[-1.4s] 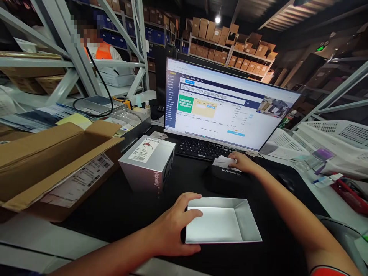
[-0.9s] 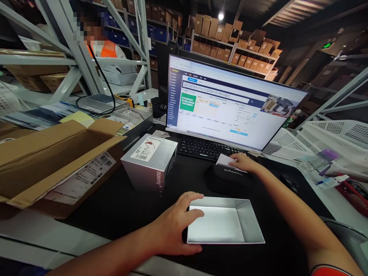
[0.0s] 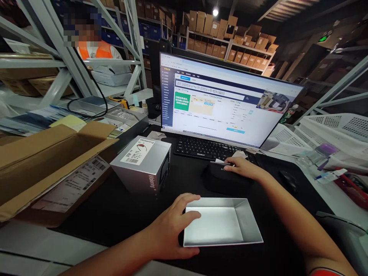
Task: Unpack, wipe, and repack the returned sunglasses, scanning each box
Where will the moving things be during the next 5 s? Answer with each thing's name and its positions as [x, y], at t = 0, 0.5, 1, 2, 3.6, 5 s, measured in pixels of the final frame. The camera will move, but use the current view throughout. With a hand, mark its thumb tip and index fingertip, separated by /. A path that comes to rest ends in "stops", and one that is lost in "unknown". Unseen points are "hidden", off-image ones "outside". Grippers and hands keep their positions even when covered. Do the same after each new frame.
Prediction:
white open box tray: [222, 222] [222, 221] [218, 218] [222, 221] [222, 223] [217, 173]
white instruction cards: [229, 163] [226, 169] [222, 234] [205, 225] [205, 225] hidden
small white barcode card: [220, 162] [220, 162] [220, 162] [220, 162] [218, 216] hidden
black zippered glasses case: [228, 179] [228, 179] [228, 179] [228, 179] [228, 179] [267, 188]
left hand: [193, 252]/[200, 219] [194, 246]/[193, 194] [200, 250]/[193, 195] [195, 248]/[200, 203] [196, 256]/[194, 191] [206, 187]/[200, 176]
right hand: [224, 167]/[224, 167] [234, 175]/[231, 165] [246, 234]/[225, 224] [263, 193]/[255, 187] [246, 213]/[235, 202] [266, 182]/[257, 162]

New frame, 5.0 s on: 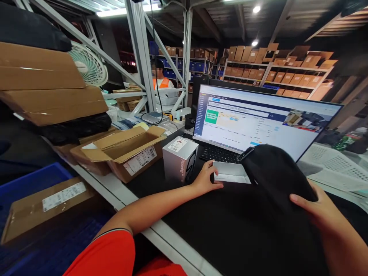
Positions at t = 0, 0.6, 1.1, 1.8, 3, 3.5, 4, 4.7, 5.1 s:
black zippered glasses case: [279, 195] [220, 185] [213, 170] [231, 181] [224, 180] [213, 202] [226, 207] [227, 203] [227, 203]
grey drawstring pouch: hidden hidden hidden hidden [233, 182] [221, 195] [252, 184] [235, 190] [223, 186]
left hand: [222, 188]/[218, 177] [222, 196]/[222, 180] [217, 170]/[211, 159] [234, 202]/[222, 172] [223, 193]/[222, 182] [216, 215]/[221, 204] [224, 216]/[219, 207] [213, 222]/[224, 194] [215, 196]/[212, 186]
right hand: [281, 193]/[276, 174] [226, 206]/[224, 184] [223, 204]/[227, 219] [251, 197]/[254, 217] [243, 203]/[235, 186] [231, 207]/[224, 199] [260, 179]/[256, 180] [251, 200]/[243, 195] [249, 188]/[243, 178]

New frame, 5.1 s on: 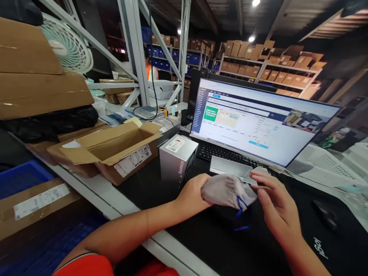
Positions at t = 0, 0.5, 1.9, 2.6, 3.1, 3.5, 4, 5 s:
grey drawstring pouch: [228, 191] [216, 190] [224, 189] [195, 189] [185, 211] stops
red sports sunglasses: hidden hidden [256, 184] [274, 169] [247, 171] [248, 183] [244, 166] [228, 145]
white protective lens paper: hidden hidden hidden [266, 172] [239, 176] [238, 187] [228, 187] [232, 204]
left hand: [216, 199]/[213, 188] [208, 188]/[208, 179] [207, 178]/[205, 179] [187, 200]/[188, 201] [226, 195]/[233, 158] [234, 191]/[237, 185] [238, 178]/[236, 175] [224, 161]/[222, 156]
right hand: [254, 192]/[247, 181] [245, 202]/[239, 193] [252, 182]/[251, 182] [298, 167]/[294, 167] [262, 174]/[261, 175] [267, 186]/[263, 187] [251, 190]/[241, 183] [246, 209]/[244, 214]

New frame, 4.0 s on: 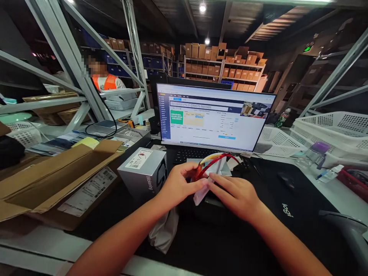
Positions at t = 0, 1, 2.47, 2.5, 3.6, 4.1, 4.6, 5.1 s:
red sports sunglasses: [212, 166] [190, 149] [209, 167] [210, 167] [207, 167] [204, 165] [204, 163] [213, 171]
white protective lens paper: [204, 189] [213, 202] stops
light grey cleaning cloth: [233, 163] [233, 163] [233, 163] [233, 163] [257, 167] [248, 170] [211, 172] [211, 171]
left hand: [207, 180]/[205, 177] [189, 167]/[186, 162] [205, 177]/[200, 182] [205, 177]/[200, 181] [200, 174]/[200, 175] [196, 174]/[195, 176] [197, 173]/[198, 169] [211, 190]/[204, 183]
right hand: [222, 187]/[212, 183] [224, 204]/[224, 209] [245, 160]/[245, 161] [245, 160]/[245, 160] [263, 154]/[261, 156] [257, 155]/[258, 158] [225, 179]/[214, 167] [207, 195]/[212, 183]

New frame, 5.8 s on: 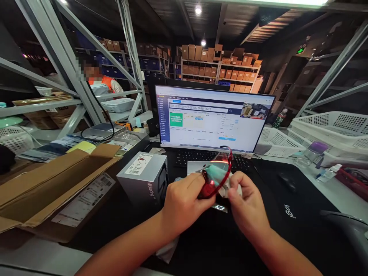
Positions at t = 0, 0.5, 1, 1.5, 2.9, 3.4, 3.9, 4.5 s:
red sports sunglasses: [217, 175] [216, 174] [220, 171] [222, 173] [220, 194] [222, 214] [217, 214] [217, 206]
light grey cleaning cloth: [228, 182] [232, 189] [226, 190] [223, 194] [268, 175] [242, 205] [221, 209] [230, 204]
left hand: [212, 188]/[209, 189] [209, 186]/[206, 186] [216, 192]/[210, 180] [215, 194]/[213, 185] [205, 198]/[208, 196] [206, 210]/[209, 207] [209, 203]/[206, 205] [207, 204]/[205, 202]
right hand: [229, 188]/[236, 195] [217, 194]/[236, 193] [212, 191]/[236, 197] [212, 189]/[237, 201] [265, 192]/[282, 193] [246, 208]/[254, 211] [224, 214]/[241, 202] [232, 212]/[250, 200]

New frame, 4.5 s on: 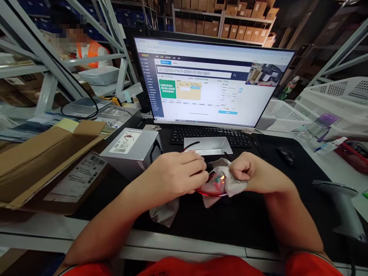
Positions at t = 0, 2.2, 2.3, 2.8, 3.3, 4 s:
red sports sunglasses: [214, 184] [217, 175] [218, 176] [218, 185] [219, 184] [224, 134]
light grey cleaning cloth: [228, 181] [257, 151] [248, 155] [228, 179] [229, 178] [249, 149]
left hand: [203, 182]/[201, 180] [204, 177]/[202, 173] [207, 181]/[203, 174] [209, 182]/[207, 178] [212, 184]/[207, 180] [196, 154]/[182, 126]
right hand: [229, 189]/[250, 177] [258, 158]/[284, 158] [248, 167]/[274, 165] [229, 191]/[250, 175] [229, 189]/[253, 181] [241, 157]/[269, 163]

